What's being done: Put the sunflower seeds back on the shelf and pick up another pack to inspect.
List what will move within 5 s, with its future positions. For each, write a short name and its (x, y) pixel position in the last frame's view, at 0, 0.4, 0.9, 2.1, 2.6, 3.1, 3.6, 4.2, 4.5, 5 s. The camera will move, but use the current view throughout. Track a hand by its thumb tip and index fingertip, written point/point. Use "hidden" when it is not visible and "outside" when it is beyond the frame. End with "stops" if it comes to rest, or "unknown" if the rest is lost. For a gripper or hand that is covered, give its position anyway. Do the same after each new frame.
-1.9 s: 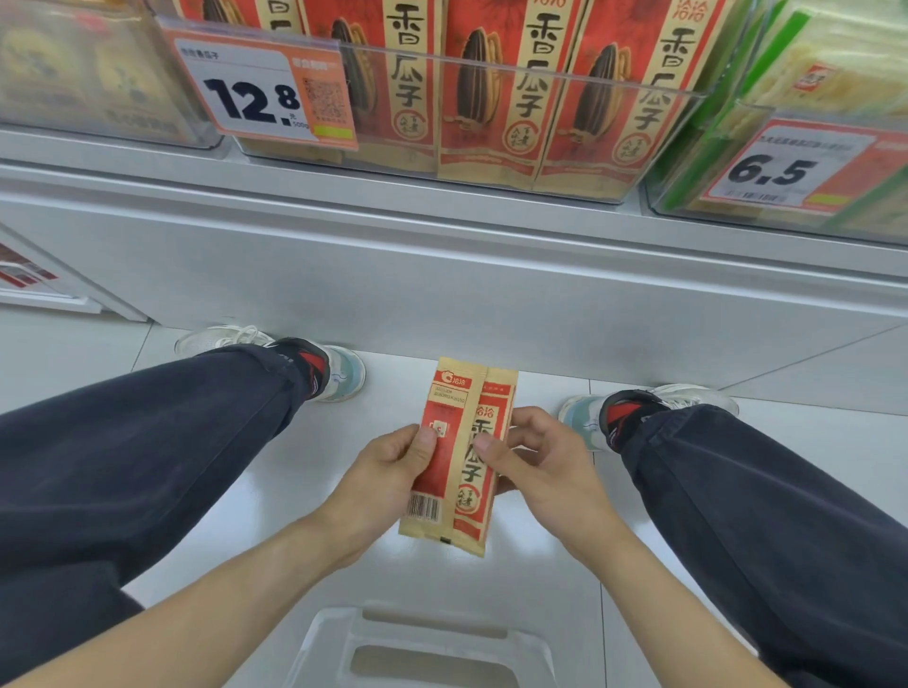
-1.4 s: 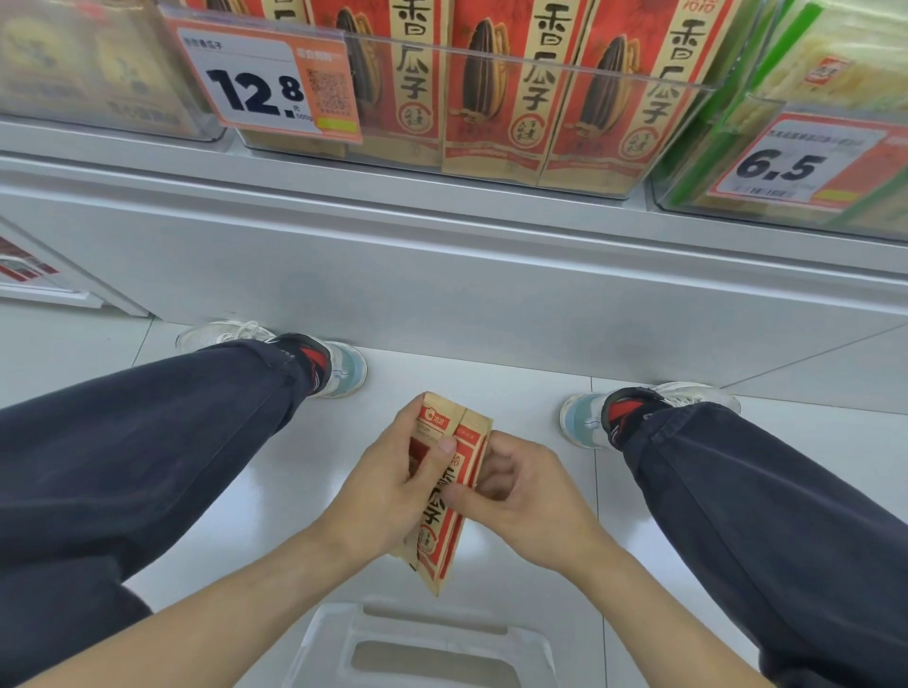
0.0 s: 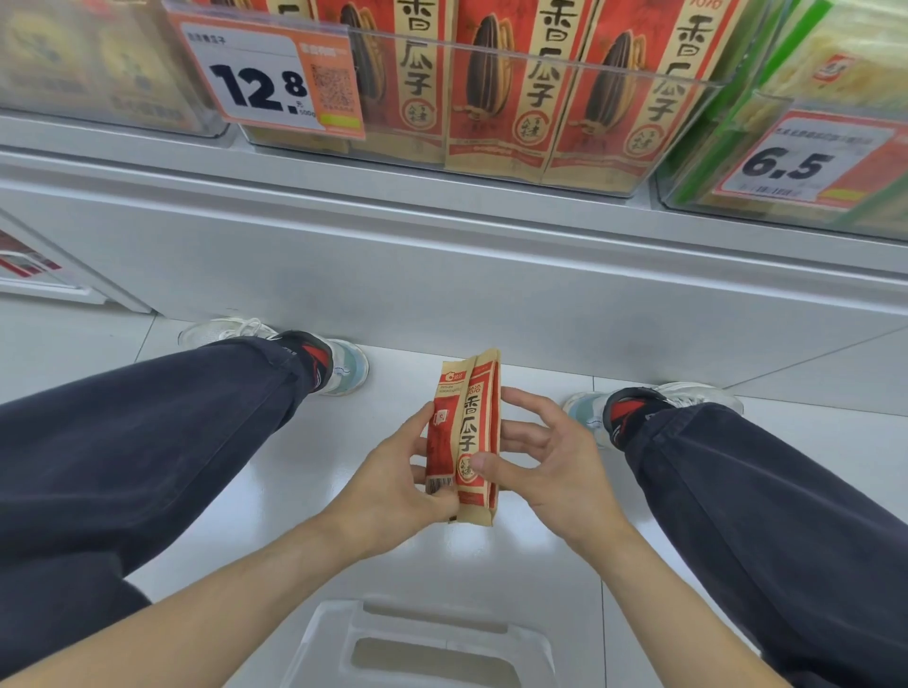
red and tan sunflower seed pack: (465, 438) (456, 441) (477, 451) outside outside hidden hidden hidden hidden hidden
red and tan sunflower seed pack: hidden hidden hidden outside outside outside outside (411, 240) (458, 481) (496, 506)
left hand: (464, 487)/(457, 396) (483, 461)/(469, 411) (461, 467)/(472, 463) outside outside outside outside (392, 67)/(403, 5) (441, 358)/(451, 390) (483, 398)/(491, 425)
right hand: (470, 463)/(496, 393) (463, 456)/(465, 414) (489, 459)/(501, 432) outside outside outside outside outside (514, 367)/(482, 405) (539, 440)/(530, 468)

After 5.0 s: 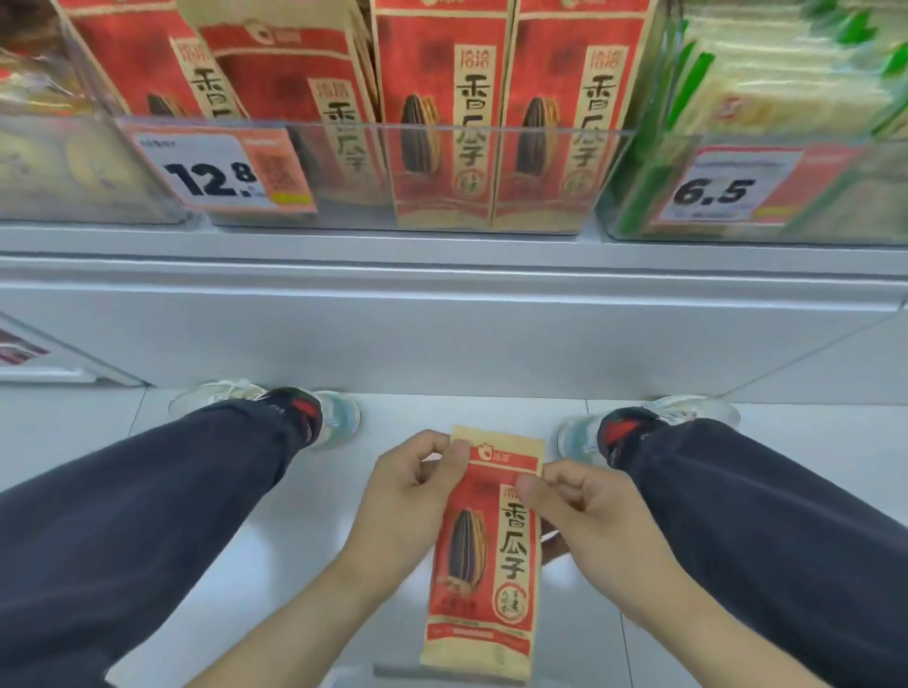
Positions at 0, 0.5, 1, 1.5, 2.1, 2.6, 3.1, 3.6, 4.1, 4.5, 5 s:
red and tan sunflower seed pack: (485, 553) (492, 513) (502, 471) (493, 473) (484, 544) (479, 560) (472, 542) (520, 477) (505, 463) (497, 441) (498, 436)
left hand: (461, 442)/(472, 469) (473, 470)/(480, 486) (477, 506)/(480, 478) (463, 476)/(473, 477) (507, 517)/(528, 485) (483, 481)/(484, 534) (464, 471)/(481, 473) (494, 510)/(507, 504) (474, 508)/(476, 537) (459, 480)/(465, 507) (473, 485)/(476, 510)
right hand: (521, 479)/(516, 509) (522, 480)/(510, 495) (513, 500)/(505, 474) (520, 563)/(501, 479) (508, 486)/(509, 440) (505, 476)/(487, 457) (456, 549)/(477, 450) (513, 460)/(531, 438) (478, 508)/(512, 442) (500, 500)/(517, 429) (495, 512)/(504, 429)

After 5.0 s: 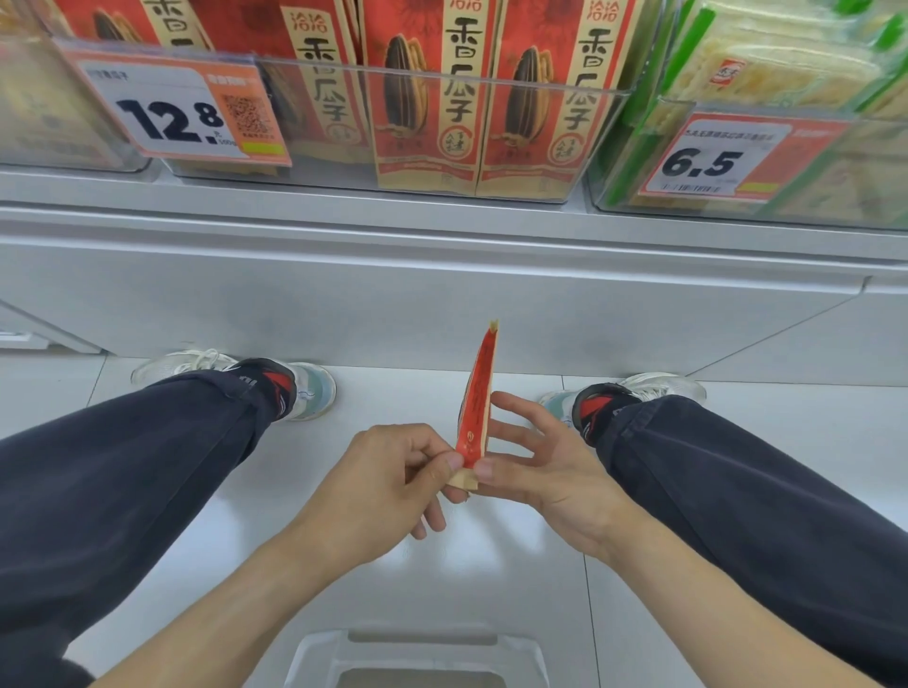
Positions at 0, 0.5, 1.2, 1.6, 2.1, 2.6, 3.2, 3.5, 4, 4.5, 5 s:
red and tan sunflower seed pack: (477, 407) (472, 432) (460, 485) (461, 486) (443, 511) (427, 466) (473, 410) (479, 407) (456, 437) (467, 471) (442, 518)
left hand: (451, 454)/(453, 479) (440, 458)/(430, 492) (475, 450)/(446, 375) (441, 423)/(444, 383) (435, 422)/(473, 464) (407, 396)/(428, 410) (477, 488)/(471, 497) (452, 475)/(461, 488) (437, 437)/(444, 425) (430, 439)/(426, 410) (449, 448)/(411, 391)
right hand: (472, 481)/(483, 400) (486, 425)/(511, 395) (446, 494)/(465, 457) (473, 440)/(462, 451) (452, 477)/(447, 472) (428, 506)/(440, 457) (474, 445)/(482, 466) (489, 432)/(476, 459) (447, 473)/(491, 432) (489, 423)/(498, 448) (454, 452)/(460, 484)

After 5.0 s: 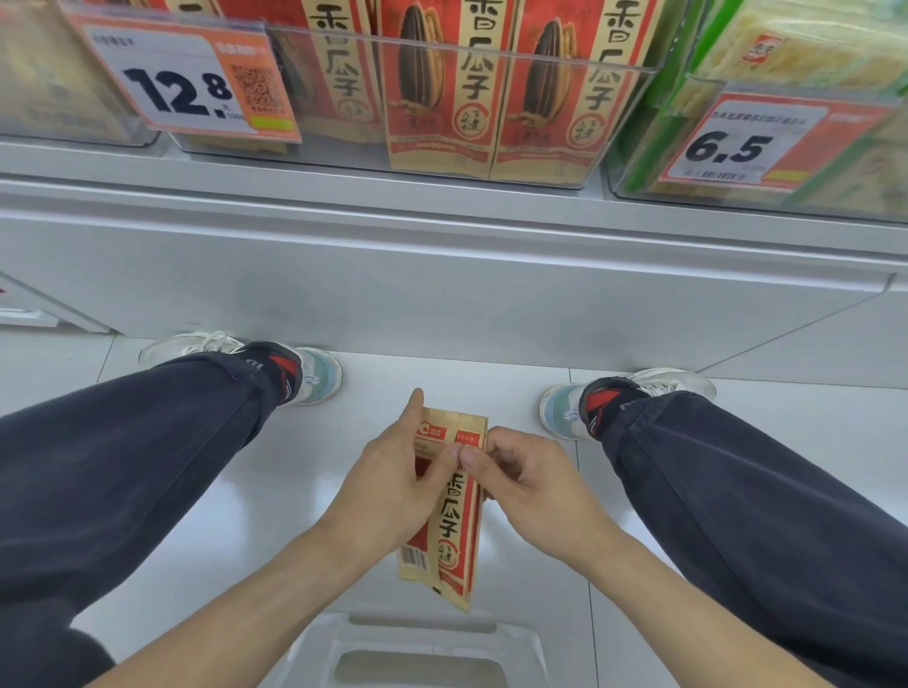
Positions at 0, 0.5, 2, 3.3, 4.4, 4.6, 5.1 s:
red and tan sunflower seed pack: (445, 506) (458, 505) (475, 429) (508, 315) outside outside hidden
left hand: (454, 437)/(418, 378) (464, 441)/(416, 369) (472, 473)/(457, 398) (387, 333)/(384, 284) outside outside outside
right hand: (460, 441)/(465, 473) (474, 436)/(486, 474) (478, 445)/(485, 396) (563, 338)/(553, 302) outside outside outside

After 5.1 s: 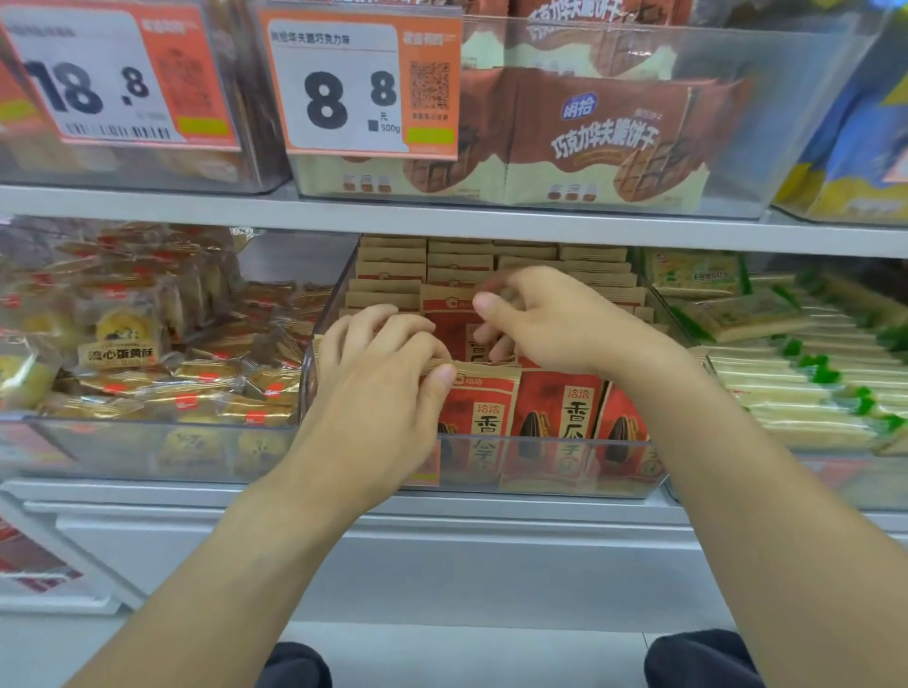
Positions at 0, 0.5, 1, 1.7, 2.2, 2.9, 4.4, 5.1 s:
red and tan sunflower seed pack: (455, 321) (456, 339) (493, 300) (586, 545) (559, 494) (560, 451) (544, 469) (593, 366)
left hand: (444, 362)/(445, 367) (446, 340)/(435, 337) (461, 272)/(486, 241) (581, 387)/(624, 449) (513, 386)/(533, 466) (549, 441)/(554, 444) (555, 410)/(552, 448) (644, 497)/(635, 535)
right hand: (471, 298)/(466, 297) (508, 305)/(477, 311) (566, 223)/(603, 221) (669, 406)/(618, 444) (619, 597)/(585, 549) (636, 528)/(620, 421) (601, 546)/(594, 447) (631, 523)/(653, 422)

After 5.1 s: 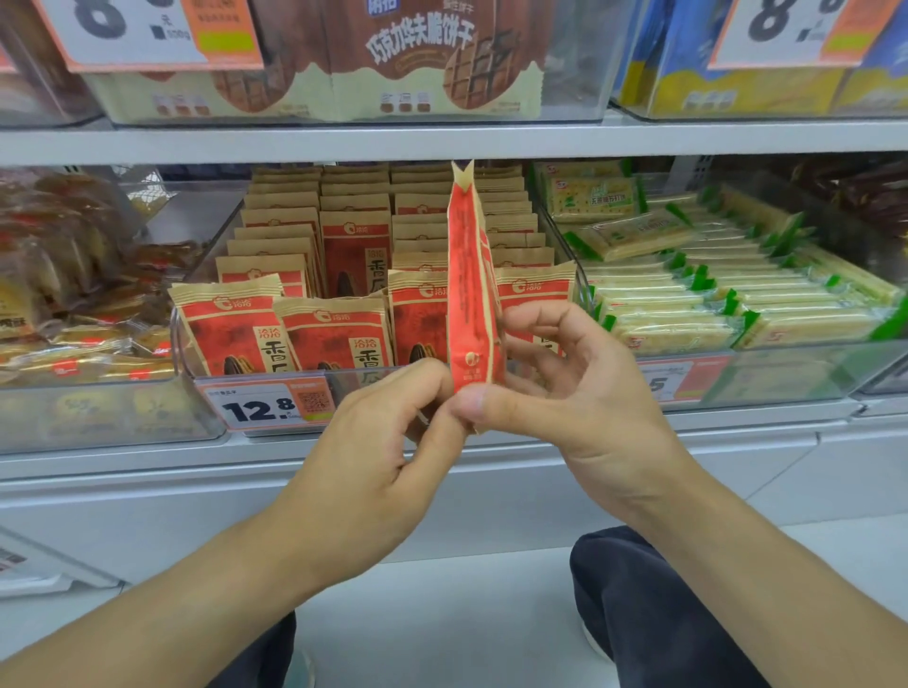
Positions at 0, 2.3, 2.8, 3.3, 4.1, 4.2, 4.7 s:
red and tan sunflower seed pack: (472, 291) (431, 424) (456, 315) (464, 314) (445, 369) (443, 372) (456, 384)
left hand: (471, 395)/(470, 432) (406, 340)/(436, 319) (475, 397)/(452, 291) (458, 403)/(457, 304) (423, 374)/(461, 347) (410, 369)/(453, 344) (412, 383)/(447, 361)
right hand: (459, 420)/(501, 331) (445, 459)/(435, 366) (474, 401)/(465, 316) (489, 391)/(468, 318) (456, 428)/(475, 342) (461, 416)/(483, 353) (489, 378)/(500, 371)

